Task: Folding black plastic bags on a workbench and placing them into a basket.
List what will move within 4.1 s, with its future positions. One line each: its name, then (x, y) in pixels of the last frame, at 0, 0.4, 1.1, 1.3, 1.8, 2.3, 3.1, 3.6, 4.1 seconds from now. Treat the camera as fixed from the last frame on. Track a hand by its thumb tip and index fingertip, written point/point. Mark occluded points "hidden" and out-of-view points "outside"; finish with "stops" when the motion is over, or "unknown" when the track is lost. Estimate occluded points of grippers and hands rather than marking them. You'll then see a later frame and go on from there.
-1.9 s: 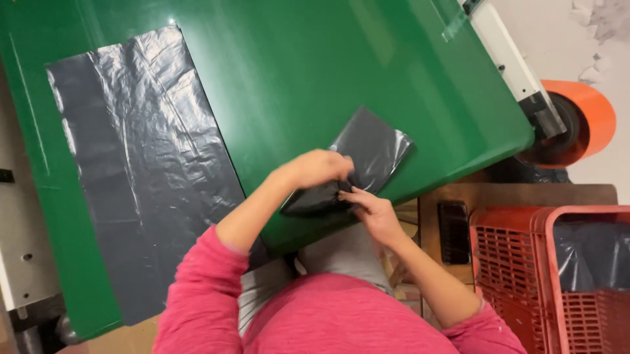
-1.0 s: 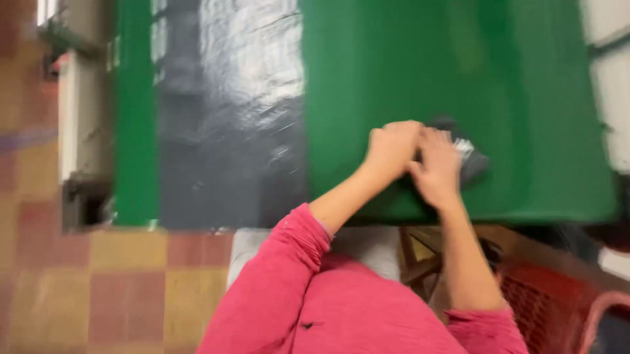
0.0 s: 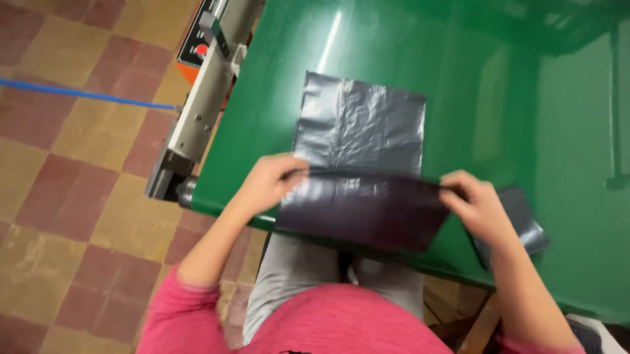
black plastic bag: (517, 224) (517, 224) (517, 224) (517, 224) (517, 224) (517, 224) (525, 229) (606, 288) outside
black plastic bag: (359, 172) (355, 148) (357, 166) (355, 173) (362, 178) (378, 178) (532, 224) (614, 288) outside
left hand: (303, 178)/(305, 168) (321, 92)/(315, 89) (277, 124)/(309, 135) (306, 192)/(291, 161) (339, 171)/(336, 189) (366, 162)/(354, 157) (523, 205)/(513, 188) (598, 276)/outside (570, 308)/(606, 303)
right hand: (443, 196)/(443, 186) (396, 109)/(401, 94) (397, 199)/(395, 190) (392, 211)/(390, 200) (364, 210)/(358, 204) (382, 196)/(375, 188) (532, 238)/(576, 241) (611, 300)/outside outside

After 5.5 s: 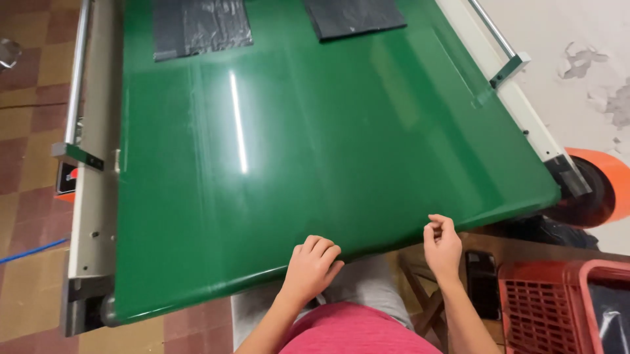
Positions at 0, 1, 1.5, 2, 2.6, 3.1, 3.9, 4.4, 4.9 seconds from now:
black plastic bag: (354, 15) (415, 140) (407, 155) (394, 157) (394, 156) (404, 172) (411, 185) (413, 181) (420, 179)
black plastic bag: (201, 25) (201, 25) (201, 25) (201, 25) (201, 25) (201, 25) (201, 25) (201, 25) (205, 187)
left hand: (341, 264)/(337, 252) (398, 229)/(408, 217) (361, 125)/(355, 125) (360, 112)/(347, 99) (339, 130)/(361, 140) (360, 204)/(354, 179) (394, 168)/(380, 169) (314, 224)/(296, 190) (194, 305)/(197, 284)
right hand: (427, 225)/(431, 217) (455, 241)/(469, 227) (458, 128)/(466, 120) (409, 117)/(405, 101) (421, 122)/(423, 112) (431, 199)/(428, 186) (429, 205)/(424, 197) (378, 193)/(387, 177) (281, 276)/(270, 268)

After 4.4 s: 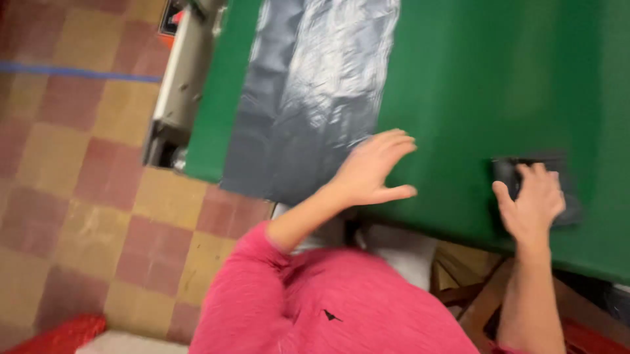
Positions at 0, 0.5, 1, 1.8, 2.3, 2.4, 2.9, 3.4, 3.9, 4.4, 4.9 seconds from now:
black plastic bag: (537, 189) (545, 191) (545, 191) (545, 191) (545, 191) (545, 191) (545, 191) (545, 191) (566, 199) (544, 189) outside
black plastic bag: (310, 93) (326, 92) (358, 111) (345, 132) (337, 159) (334, 165) (360, 161) (383, 152) (556, 193) (534, 182) outside
left hand: (410, 188)/(408, 143) (259, 207)/(268, 189) (298, 66)/(296, 59) (262, 71)/(301, 84) (276, 176)/(277, 151) (274, 180)/(277, 162) (344, 151)/(339, 172) (383, 138)/(375, 130) (575, 171)/(563, 154) (554, 178)/(552, 159) outside
right hand: (488, 185)/(509, 171) (348, 220)/(342, 208) (421, 68)/(423, 61) (391, 127)/(389, 119) (367, 202)/(360, 193) (364, 213)/(358, 203) (355, 199)/(351, 192) (404, 173)/(402, 167) (602, 214)/outside (582, 215)/outside outside

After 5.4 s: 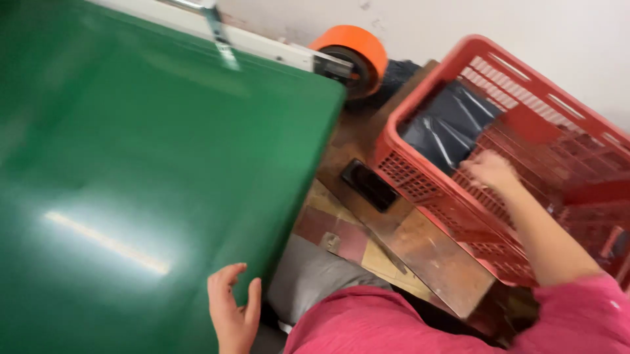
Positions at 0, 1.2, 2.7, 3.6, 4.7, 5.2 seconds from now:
black plastic bag: hidden (58, 156) (209, 186) (208, 212) (248, 203) (239, 212)
left hand: (257, 281)/(243, 267) (251, 315)/(232, 303) (143, 195)/(136, 196) (191, 234)/(157, 229) (219, 210)/(214, 217) (211, 314)/(174, 303)
right hand: (463, 162)/(467, 166) (304, 214)/(298, 204) (201, 133)/(186, 112) (241, 216)/(227, 201) (268, 206)/(261, 205) (221, 246)/(212, 230)

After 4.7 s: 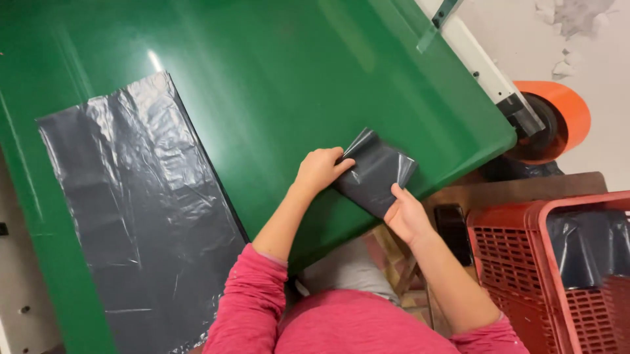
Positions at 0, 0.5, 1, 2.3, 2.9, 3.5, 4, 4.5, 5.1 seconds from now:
black plastic bag: (375, 173) (373, 178) (369, 172) (369, 172) (369, 172) (369, 172) (369, 172) (397, 161) (383, 171)
black plastic bag: (138, 216) (138, 216) (158, 215) (192, 203) (184, 232) (220, 217) (230, 217) (396, 155) (383, 168)
left hand: (352, 162)/(337, 164) (314, 250)/(291, 220) (158, 338)/(142, 320) (115, 205)/(121, 200) (141, 297)/(111, 284) (166, 226)/(181, 229) (199, 216)/(182, 221) (371, 150)/(356, 147) (382, 159)/(374, 149)
right hand: (394, 188)/(383, 182) (342, 196)/(343, 177) (243, 299)/(208, 291) (174, 155)/(169, 148) (229, 237)/(220, 233) (244, 237)/(237, 234) (249, 225)/(243, 220) (409, 169)/(437, 152) (413, 168)/(455, 141)

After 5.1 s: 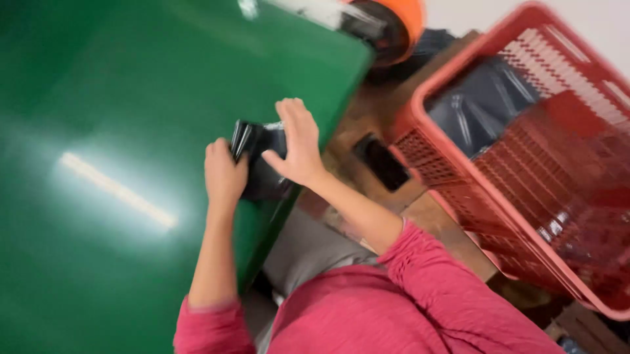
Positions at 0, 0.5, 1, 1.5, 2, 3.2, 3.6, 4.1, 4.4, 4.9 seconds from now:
black plastic bag: (262, 162) (508, 103) hidden hidden hidden hidden hidden hidden hidden hidden
black plastic bag: (260, 159) (508, 100) (479, 103) (490, 95) stops
black plastic bag: hidden hidden hidden hidden (99, 88) (214, 133) (204, 128) (202, 142) (198, 158) (231, 148)
left hand: (248, 154)/(235, 149) (337, 182)/(328, 163) (316, 192)/(308, 172) (297, 237)/(283, 226) (283, 250)/(264, 230) (155, 142)/(149, 144) (176, 137)/(140, 129) (152, 185)/(192, 160) (215, 207)/(179, 197) (231, 154)/(247, 169)
right hand: (274, 149)/(288, 103) (533, 107)/(548, 92) (489, 111)/(505, 88) (456, 110)/(452, 90) (359, 200)/(350, 200) (246, 73)/(249, 62) (221, 77)/(204, 58) (276, 118)/(267, 115) (279, 134)/(270, 132) (280, 182)/(265, 175)

